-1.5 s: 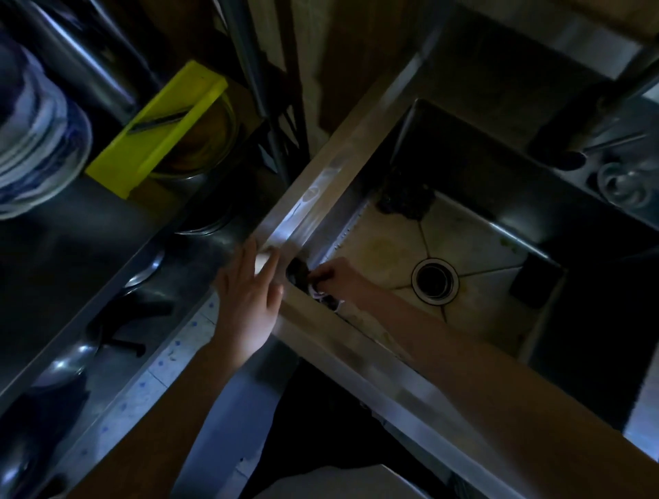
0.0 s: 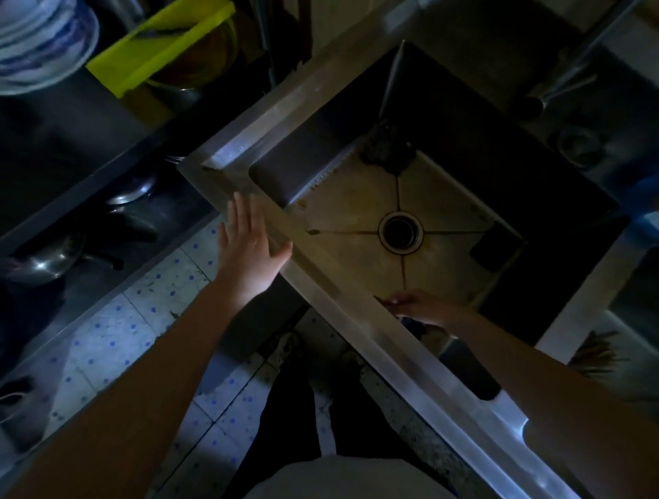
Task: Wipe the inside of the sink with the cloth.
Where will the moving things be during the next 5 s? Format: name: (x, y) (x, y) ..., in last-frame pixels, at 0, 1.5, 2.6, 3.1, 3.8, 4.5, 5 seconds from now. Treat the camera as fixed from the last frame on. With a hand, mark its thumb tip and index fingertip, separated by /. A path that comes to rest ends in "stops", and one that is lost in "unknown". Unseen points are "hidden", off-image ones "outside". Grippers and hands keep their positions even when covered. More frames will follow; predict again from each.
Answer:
dark cleaning cloth: (415, 324) (381, 297) (295, 221) (397, 313) (453, 362) (461, 365) (454, 360)
left hand: (293, 240)/(249, 194) (289, 236)/(257, 202) (286, 234)/(256, 200) (288, 235)/(259, 202) (412, 342)/(401, 311) (428, 365)/(415, 326) (424, 352)/(409, 321)
right hand: (384, 308)/(388, 315) (356, 285)/(353, 286) (283, 210)/(275, 203) (373, 302)/(372, 306) (435, 349)/(440, 357) (435, 355)/(446, 362) (448, 372)/(448, 371)

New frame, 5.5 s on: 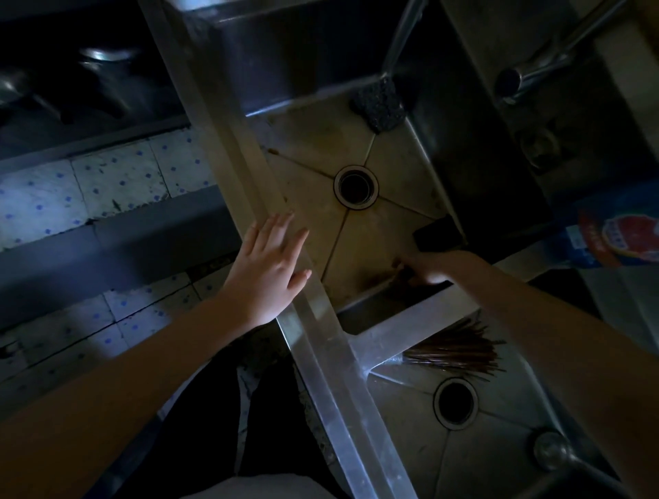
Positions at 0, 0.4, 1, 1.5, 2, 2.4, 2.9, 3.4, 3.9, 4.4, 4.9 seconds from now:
dark cleaning cloth: (404, 281) (383, 292) (415, 275) (457, 254) (341, 303) (401, 280) (425, 271) (339, 296) (361, 265) (414, 203) (463, 184)
left hand: (307, 272)/(299, 228) (306, 274)/(297, 230) (307, 272)/(299, 229) (305, 273)/(299, 230) (306, 273)/(298, 231) (307, 272)/(300, 228) (309, 250)/(308, 213) (307, 171)/(319, 143) (319, 116)/(334, 97) (359, 79)/(375, 60) (421, 34)/(447, 14)
right hand: (405, 286)/(394, 270) (386, 298)/(369, 290) (424, 279)/(405, 276) (468, 253)/(453, 253) (350, 301)/(352, 299) (404, 281)/(397, 275) (420, 278)/(422, 265) (352, 309)/(347, 300) (356, 268)/(370, 262) (417, 194)/(428, 202) (478, 183)/(464, 194)

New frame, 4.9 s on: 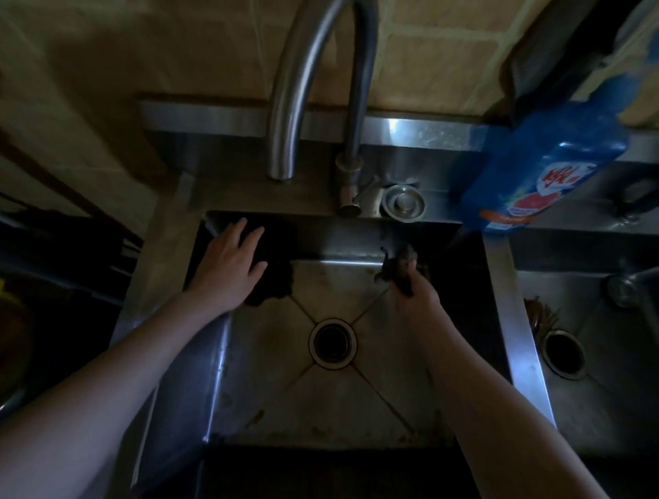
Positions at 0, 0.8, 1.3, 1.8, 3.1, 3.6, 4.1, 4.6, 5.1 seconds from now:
dark cleaning cloth: (396, 269) (313, 241) (412, 247) (339, 242) (253, 245) (327, 243) (403, 252) (370, 265) (317, 276)
left hand: (265, 259)/(258, 225) (259, 233)/(264, 209) (238, 235)/(246, 206) (190, 255)/(193, 223) (184, 281)/(181, 248) (186, 279)/(183, 252) (217, 295)/(216, 269) (199, 303)/(197, 275) (204, 307)/(206, 278)
right hand: (407, 262)/(403, 269) (317, 235)/(312, 240) (413, 243)/(409, 249) (328, 243)/(338, 240) (244, 244)/(250, 237) (328, 248)/(333, 246) (394, 257)/(398, 261) (371, 274)/(381, 262) (318, 284)/(312, 270)

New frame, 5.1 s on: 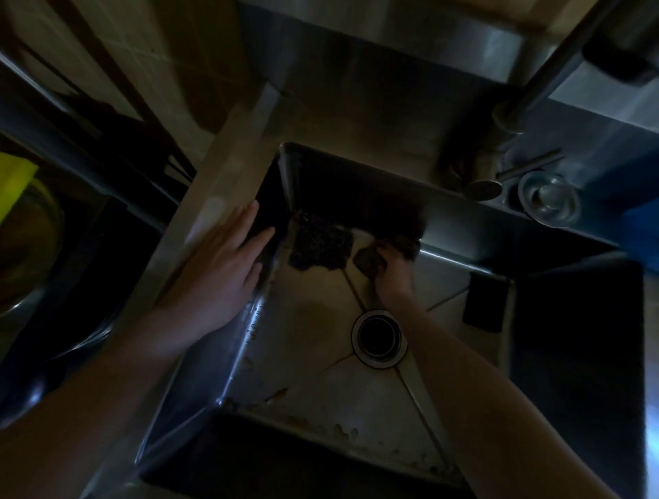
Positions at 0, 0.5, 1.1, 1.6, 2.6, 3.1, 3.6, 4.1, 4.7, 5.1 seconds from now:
dark cleaning cloth: (381, 256) (445, 289) (379, 296) (367, 298) (269, 301) (311, 369) (260, 351) (281, 398) (320, 409) (273, 390)
left hand: (257, 262)/(267, 227) (255, 261)/(267, 227) (250, 268)/(260, 232) (221, 294)/(223, 245) (222, 287)/(225, 240) (221, 286)/(224, 241) (221, 285)/(224, 239) (220, 287)/(223, 242) (200, 325)/(207, 281) (179, 360)/(189, 310)
right hand: (381, 267)/(377, 248) (435, 303)/(443, 283) (371, 309)/(385, 288) (364, 301)/(368, 285) (269, 305)/(274, 295) (314, 385)/(303, 372) (253, 363)/(251, 351) (284, 418)/(277, 410) (319, 428)/(307, 417) (274, 415)/(266, 401)

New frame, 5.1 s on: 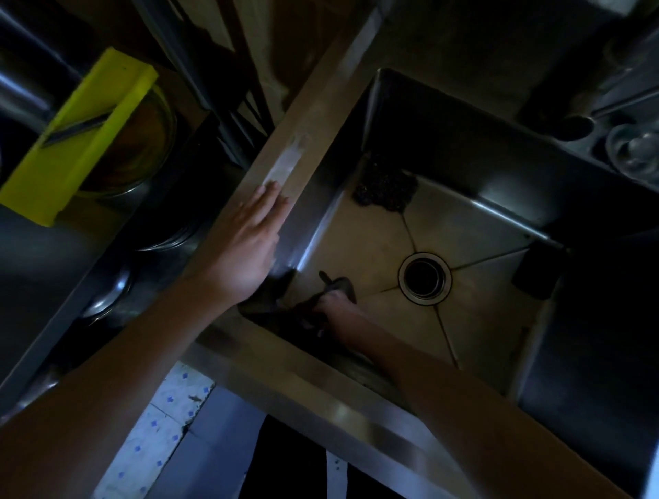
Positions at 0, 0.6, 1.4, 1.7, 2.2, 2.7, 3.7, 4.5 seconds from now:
dark cleaning cloth: (324, 301) (347, 264) (280, 296) (293, 281) (300, 251) (303, 245) (304, 289) (412, 346)
left hand: (272, 237)/(285, 198) (272, 224)/(284, 195) (273, 209)/(284, 191) (272, 210)/(281, 191) (274, 208)/(284, 187) (275, 205)/(285, 186) (282, 219)/(284, 187) (317, 238)/(315, 198)
right hand: (323, 320)/(317, 310) (360, 272)/(351, 256) (287, 301)/(280, 302) (302, 274)/(297, 263) (304, 243)/(305, 222) (311, 239)/(308, 229) (307, 322)/(303, 321) (437, 378)/(433, 372)

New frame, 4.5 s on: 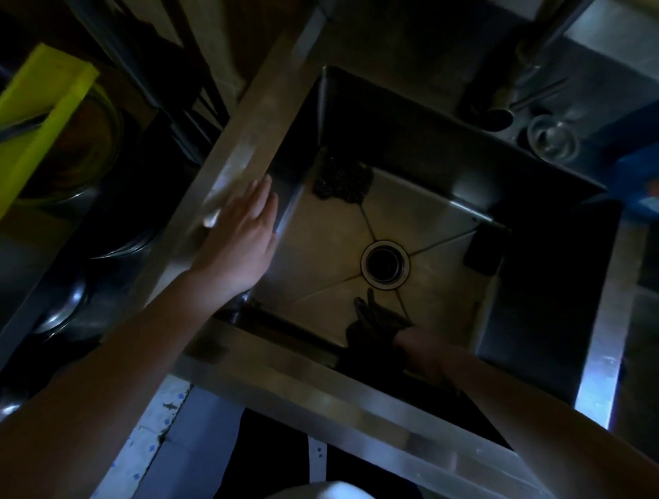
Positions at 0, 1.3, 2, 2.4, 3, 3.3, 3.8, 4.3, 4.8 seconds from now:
dark cleaning cloth: (377, 328) (436, 355) (456, 345) (455, 295) (439, 314) (460, 305) (420, 297) (461, 300) (413, 267)
left hand: (274, 232)/(270, 193) (344, 351)/(344, 323) (354, 334)/(348, 307) (359, 317)/(354, 294) (368, 301)/(360, 277) (362, 301)/(356, 276) (361, 301)/(358, 277) (356, 306)/(353, 284) (303, 286)/(306, 246)
right hand: (400, 356)/(397, 351) (432, 360)/(422, 344) (451, 334)/(449, 329) (468, 296)/(460, 283) (433, 322)/(449, 304) (464, 310)/(472, 285) (422, 311)/(419, 280) (474, 308)/(475, 284) (411, 269)/(410, 251)

